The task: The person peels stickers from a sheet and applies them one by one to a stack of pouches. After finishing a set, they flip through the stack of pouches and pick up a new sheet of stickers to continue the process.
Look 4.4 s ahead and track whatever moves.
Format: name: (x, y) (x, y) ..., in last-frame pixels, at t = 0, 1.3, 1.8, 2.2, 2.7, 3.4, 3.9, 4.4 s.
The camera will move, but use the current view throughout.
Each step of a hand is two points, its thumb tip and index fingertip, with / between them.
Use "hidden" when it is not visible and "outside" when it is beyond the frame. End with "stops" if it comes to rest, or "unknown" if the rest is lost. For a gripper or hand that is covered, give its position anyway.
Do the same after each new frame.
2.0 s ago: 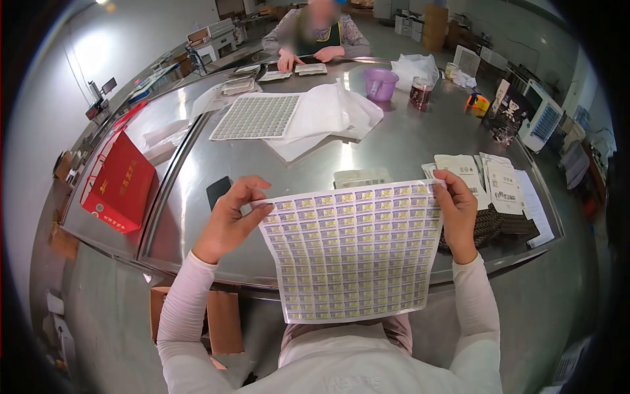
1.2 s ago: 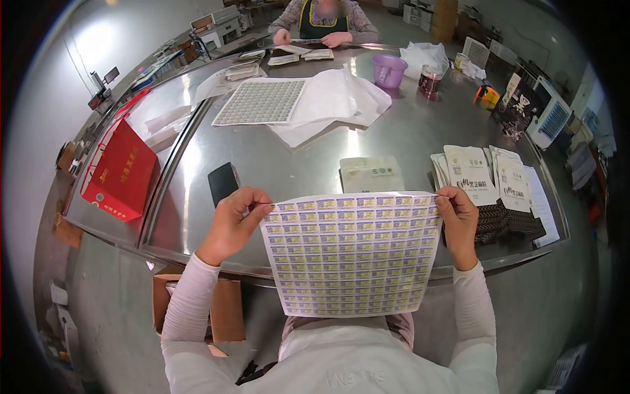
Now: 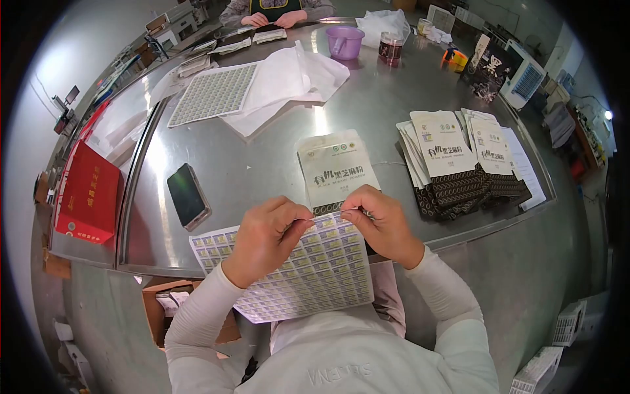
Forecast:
sheet of purple and yellow stickers: (295, 270) (283, 250) (280, 249) (281, 250) (282, 251) (284, 248) (285, 239) (287, 244)
white and black pouch: (339, 177) (339, 177) (339, 177) (339, 177) (339, 177) (345, 180) (442, 156) (445, 155)
small sticker: hidden (324, 170) (320, 170) (319, 170) (319, 170) (319, 169) (371, 156) (427, 143)
left hand: (305, 223)/(306, 220) (311, 210)/(308, 206) (309, 211)/(308, 207) (310, 211)/(307, 207) (310, 211)/(307, 208) (310, 205)/(307, 203) stops
right hand: (346, 214)/(348, 210) (322, 165)/(328, 165) (316, 164)/(323, 164) (313, 164)/(323, 162) (312, 166)/(327, 147) (353, 134)/(356, 134) (417, 111)/(423, 95) (331, 204)/(333, 191)

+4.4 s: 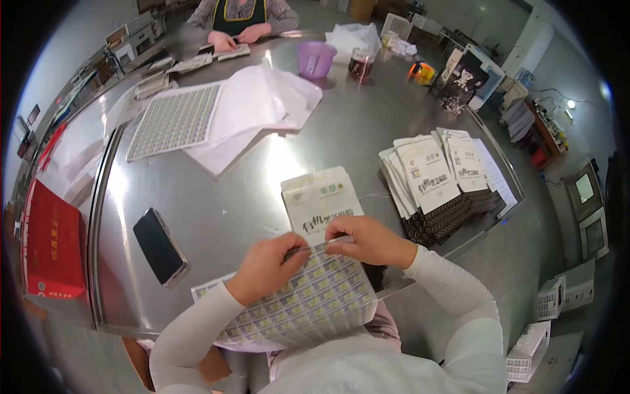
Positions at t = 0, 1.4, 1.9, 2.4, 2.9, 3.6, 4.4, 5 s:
white and black pouch: (328, 219) (328, 219) (328, 219) (328, 219) (328, 219) (328, 219) (342, 221) (415, 176)
small sticker: hidden hidden hidden (293, 214) (290, 215) (301, 213) (315, 210) (400, 167)
left hand: (306, 255)/(303, 250) (292, 254)/(290, 251) (292, 250)/(289, 249) (292, 256)/(289, 255) (292, 257)/(288, 254) (293, 259)/(289, 256) (293, 258)/(294, 253) (290, 256)/(289, 249)
right hand: (330, 253)/(330, 237) (320, 246)/(323, 238) (320, 238)/(322, 230) (299, 211)/(304, 211) (294, 211)/(300, 210) (288, 214)/(299, 190) (361, 168)/(361, 161) (310, 254)/(309, 241)

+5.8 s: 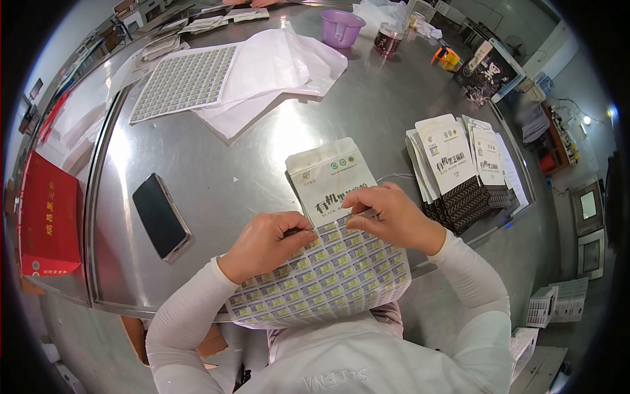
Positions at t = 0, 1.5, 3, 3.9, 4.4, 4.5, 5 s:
white and black pouch: (339, 197) (338, 199) (450, 163) (450, 163) (450, 163) (450, 163) hidden
white and black pouch: hidden hidden (318, 201) (318, 201) (341, 203) (343, 202) (444, 164)
small sticker: (344, 223) (312, 190) (434, 152) (434, 152) (434, 152) (434, 152) hidden
small sticker: hidden hidden (324, 224) (315, 195) (317, 193) (316, 193) (419, 149)
right hand: (352, 223)/(351, 212) (334, 173)/(348, 152) (329, 224)/(332, 216) (315, 194)/(326, 193) (348, 165)/(359, 140) (349, 168)/(355, 143) (453, 116)/(457, 108)

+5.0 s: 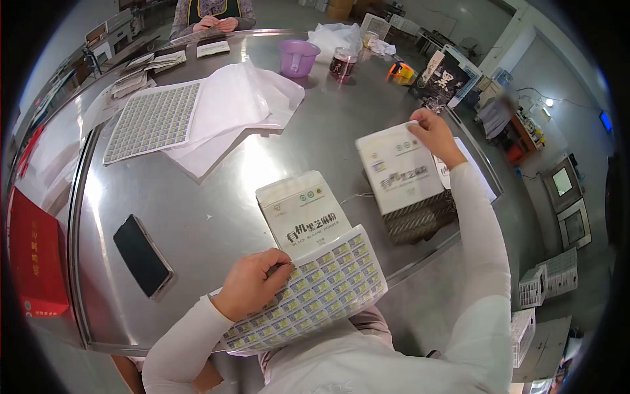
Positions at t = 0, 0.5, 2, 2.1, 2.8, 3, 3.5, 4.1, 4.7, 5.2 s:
sheet of purple and yellow stickers: (303, 295) (302, 296) (305, 294) (304, 293) (309, 297) (310, 294) (316, 293) (314, 290) (327, 290) (316, 289)
white and black pouch: (311, 227) (311, 227) (311, 227) (311, 227) (311, 228) (315, 225) (374, 194) (407, 170) stops
small sticker: hidden hidden (286, 219) (286, 219) (286, 219) (288, 219) (330, 194) (388, 161) stops
left hand: (291, 271)/(286, 266) (284, 267)/(281, 254) (282, 268)/(277, 266) (282, 268)/(277, 265) (283, 270)/(277, 269) (283, 269)/(278, 268) (289, 276)/(287, 272) (280, 269)/(277, 255) (272, 263)/(270, 260) (279, 266)/(275, 263)
right hand: (408, 130)/(411, 123) (317, 254)/(317, 243) (286, 216)/(294, 219) (287, 216)/(294, 219) (302, 206)/(313, 186) (316, 196)/(324, 168) (389, 142)/(387, 137) (317, 259)/(319, 247) (342, 251)/(346, 247) (313, 253)/(316, 244)

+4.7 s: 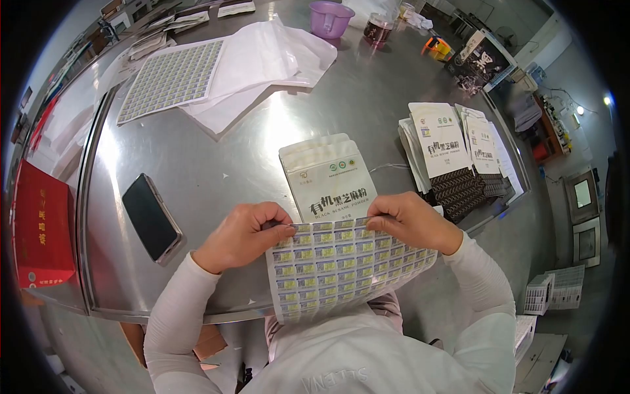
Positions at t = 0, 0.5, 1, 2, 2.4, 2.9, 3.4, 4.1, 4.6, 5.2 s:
sheet of purple and yellow stickers: (346, 267) (335, 265) (335, 265) (334, 273) (336, 274) (340, 271) stops
white and black pouch: (337, 198) (337, 198) (337, 198) (337, 198) (337, 198) (339, 201) (448, 150) stops
small sticker: hidden (328, 222) (326, 191) (306, 188) (306, 188) (309, 190) (425, 137) (431, 143) stops
small sticker: hidden hidden hidden hidden hidden hidden hidden (325, 228) (324, 195) (315, 196)
left hand: (289, 231)/(288, 228) (297, 235)/(292, 231) (300, 237)/(296, 233) (301, 243)/(293, 240) (300, 242)/(292, 242) (301, 244)/(293, 240) (302, 244)/(297, 242) (299, 238)/(293, 236) (304, 244)/(298, 239) (304, 246)/(297, 242)
right hand: (368, 225)/(372, 221) (336, 224)/(339, 214) (332, 190)/(338, 188) (310, 187)/(321, 176) (310, 191)/(324, 168) (351, 159)/(359, 142) (457, 106)/(465, 95) (331, 234)/(334, 218) (329, 198)/(334, 197) (319, 196)/(327, 201)

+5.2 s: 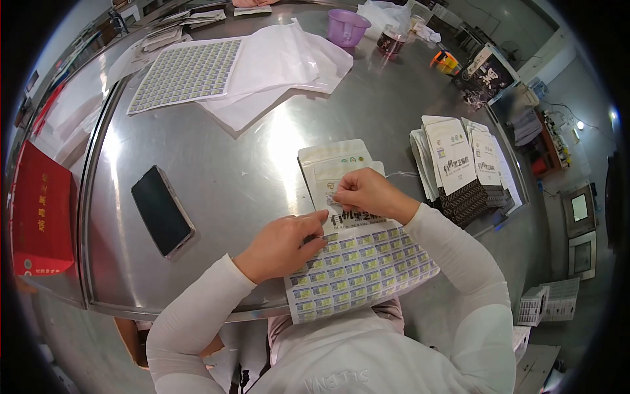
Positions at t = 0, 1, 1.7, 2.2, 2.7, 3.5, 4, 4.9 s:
sheet of purple and yellow stickers: (358, 270) (364, 273) (362, 264) (369, 262) (369, 259) (364, 262) (367, 265) (368, 265)
white and black pouch: (355, 216) (357, 215) (463, 164) stops
white and black pouch: (335, 156) (335, 156) (335, 156) (335, 156) (335, 156) (335, 156) (335, 156) (349, 192)
small sticker: (332, 199) (333, 199) (447, 156) stops
small sticker: hidden hidden hidden (341, 222) (338, 211) (321, 181) stops
left hand: (323, 245)/(316, 242) (323, 246)/(314, 241) (322, 238)/(315, 235) (316, 229)/(311, 227) (313, 223)/(311, 222) (315, 229)/(308, 226) stops
right hand: (337, 198)/(343, 204) (379, 175)/(385, 167) (350, 229)/(347, 206) (350, 226)/(354, 218) (346, 211)/(351, 204) (325, 177)/(330, 180) (329, 177)/(340, 167) (356, 160)/(364, 137)

